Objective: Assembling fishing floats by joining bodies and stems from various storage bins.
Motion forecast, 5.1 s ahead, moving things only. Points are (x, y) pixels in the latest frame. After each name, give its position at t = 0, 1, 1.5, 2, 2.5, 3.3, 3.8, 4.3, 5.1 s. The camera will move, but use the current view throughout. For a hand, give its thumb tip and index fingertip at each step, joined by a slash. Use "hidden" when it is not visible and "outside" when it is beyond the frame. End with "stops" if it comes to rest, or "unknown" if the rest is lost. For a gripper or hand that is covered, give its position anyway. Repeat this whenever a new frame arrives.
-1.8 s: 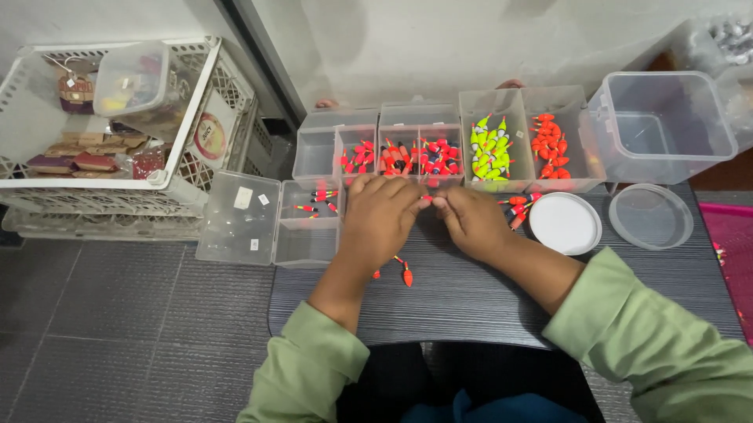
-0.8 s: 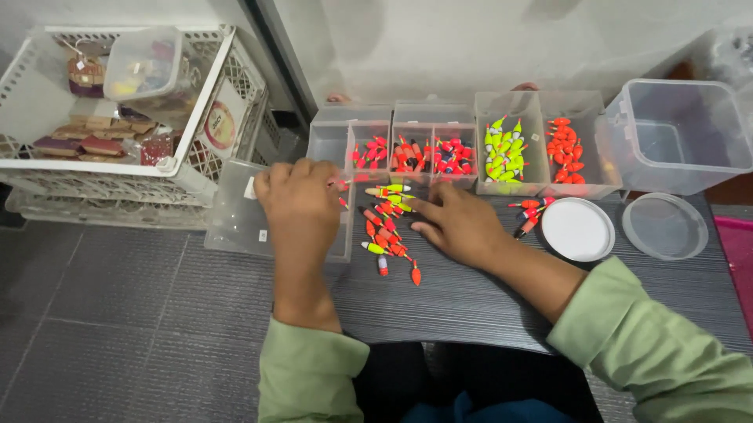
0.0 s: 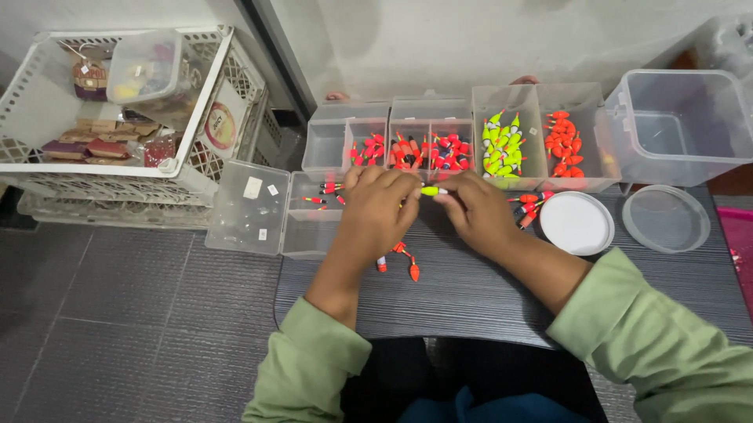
yellow float with white tip: (432, 190) (437, 190) (438, 190) (439, 189) (444, 189) (442, 189) (482, 142) hidden hidden
yellow float with white tip: hidden hidden hidden hidden hidden hidden (411, 186) (405, 194) (465, 205)
left hand: (421, 192)/(419, 189) (424, 188)/(422, 188) (427, 188)/(425, 188) (429, 188)/(428, 187) (434, 190)/(431, 189) (430, 188)/(428, 184) (399, 171)/(395, 145) (427, 190)/(428, 170) (453, 210)/(453, 209)
right hand: (439, 197)/(439, 185) (446, 197)/(448, 186) (441, 203)/(445, 178) (445, 197)/(448, 184) (447, 198)/(453, 191) (440, 204)/(445, 177) (489, 156)/(500, 141) (430, 204)/(435, 203) (472, 216)/(470, 198)

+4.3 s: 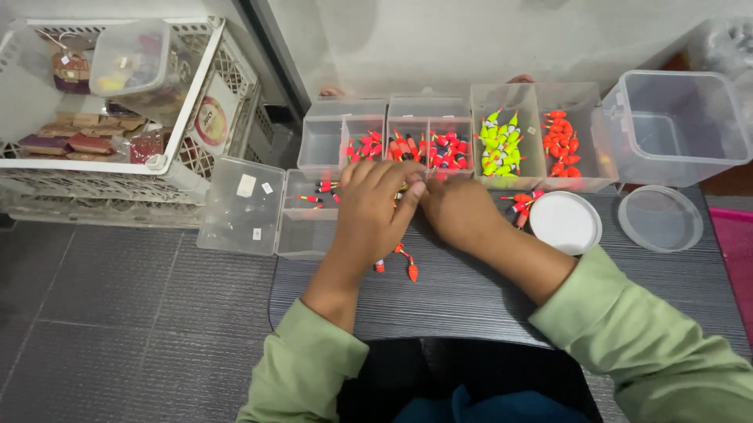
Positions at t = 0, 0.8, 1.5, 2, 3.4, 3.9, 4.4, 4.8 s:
yellow float with white tip: (402, 192) (462, 203) (463, 207) (460, 209) (463, 208) (463, 210) (465, 211) hidden
left hand: (425, 188)/(426, 167) (451, 208)/(450, 207) (447, 208)/(453, 205) (449, 204)/(453, 204) (451, 207)/(451, 206) (450, 207)/(452, 207) (448, 204)/(453, 196) (440, 186)/(444, 168)
right hand: (426, 202)/(431, 201) (469, 214)/(468, 196) (466, 223)/(473, 197) (470, 217)/(471, 204) (473, 216)/(475, 205) (470, 218)/(472, 206) (474, 212)/(483, 203) (528, 198)/(535, 179)

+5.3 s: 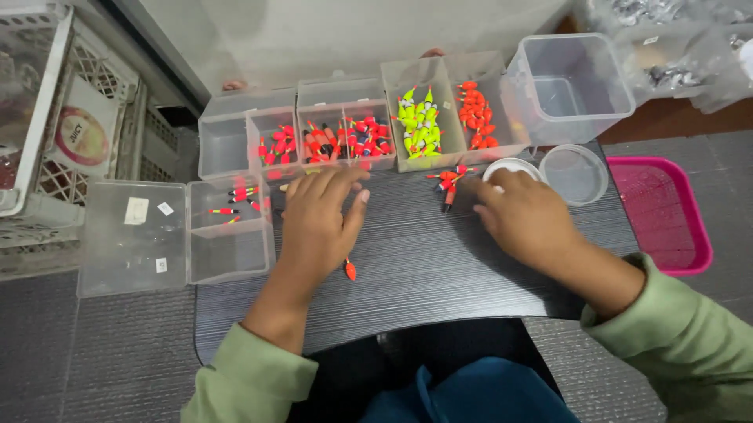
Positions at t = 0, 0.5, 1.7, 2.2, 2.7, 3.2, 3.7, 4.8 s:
long orange banded float: (449, 197) hidden (382, 208) (384, 209) (383, 210) (387, 210) (383, 208) (310, 119)
left hand: (365, 192)/(371, 174) (389, 223)/(381, 219) (384, 220)/(380, 202) (380, 214)/(381, 204) (388, 219)/(383, 202) (385, 214)/(378, 208) (384, 215)/(384, 197) (300, 170)/(294, 146)
right hand: (482, 210)/(474, 187) (387, 227)/(388, 212) (399, 213)/(399, 212) (400, 212)/(401, 215) (401, 212)/(400, 213) (404, 212)/(401, 213) (403, 210)/(401, 212) (341, 228)/(358, 214)

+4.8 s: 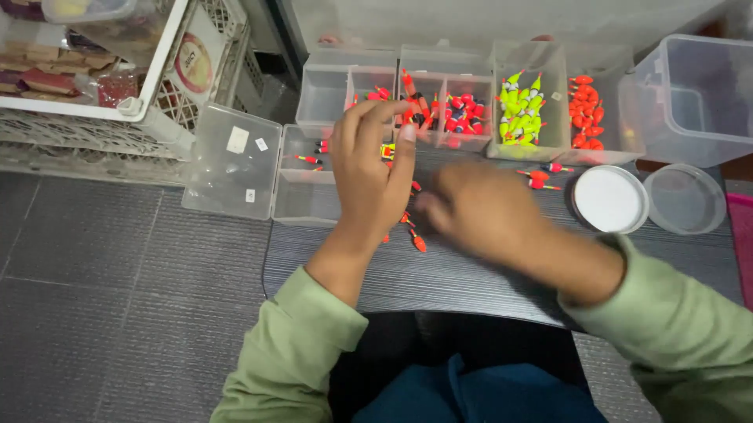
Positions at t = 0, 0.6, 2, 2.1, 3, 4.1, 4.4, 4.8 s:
orange oval float: (419, 243) (487, 196) stops
left hand: (411, 128)/(410, 102) (473, 193)/(467, 189) (476, 195)/(474, 196) stops
right hand: (425, 198)/(442, 187) (491, 206)/(496, 192) (488, 201)/(492, 191) (486, 207)/(494, 182) stops

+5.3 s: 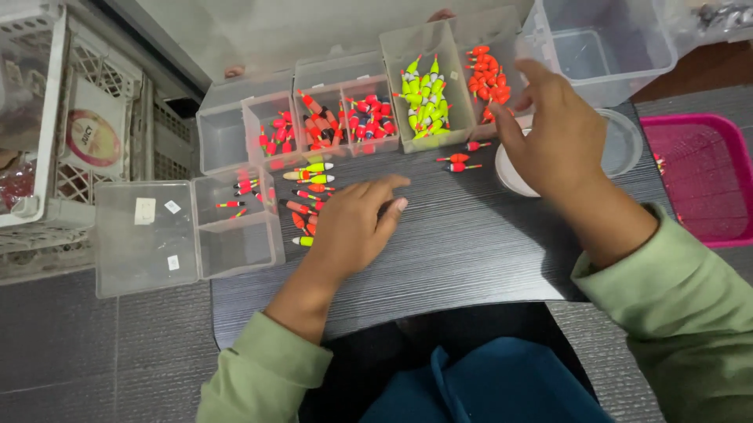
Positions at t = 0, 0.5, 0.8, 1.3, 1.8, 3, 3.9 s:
pink float with thin stem: (456, 167) (446, 173) (404, 209) (393, 215) (388, 221) (384, 224) (381, 223)
left hand: (401, 204)/(405, 181) (405, 206)/(406, 193) (411, 212)/(404, 209) (401, 212)/(404, 204) (400, 217)/(404, 201) (398, 215)/(400, 203) (398, 215)/(402, 194)
right hand: (500, 110)/(523, 62) (460, 178)/(464, 172) (417, 214)/(419, 198) (416, 210)/(422, 205) stops

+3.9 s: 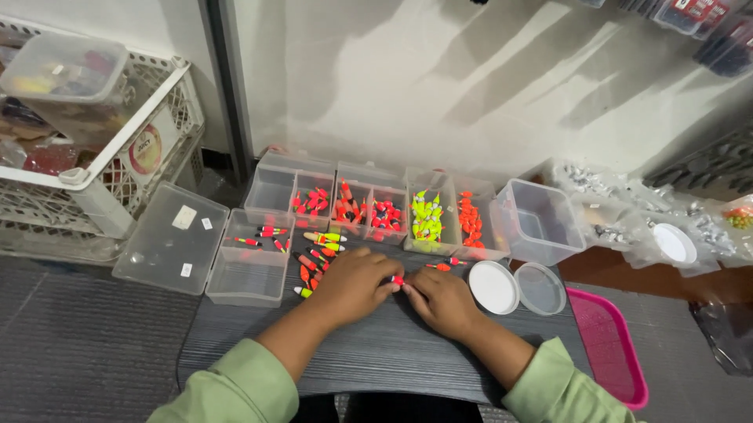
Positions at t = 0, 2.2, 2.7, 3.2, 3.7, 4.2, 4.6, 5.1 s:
orange oval float: (442, 267) (442, 267) (442, 267) (442, 267) (425, 272) (408, 278) (413, 279) (421, 277)
right hand: (405, 288)/(406, 287) (648, 368)/(655, 342) unknown

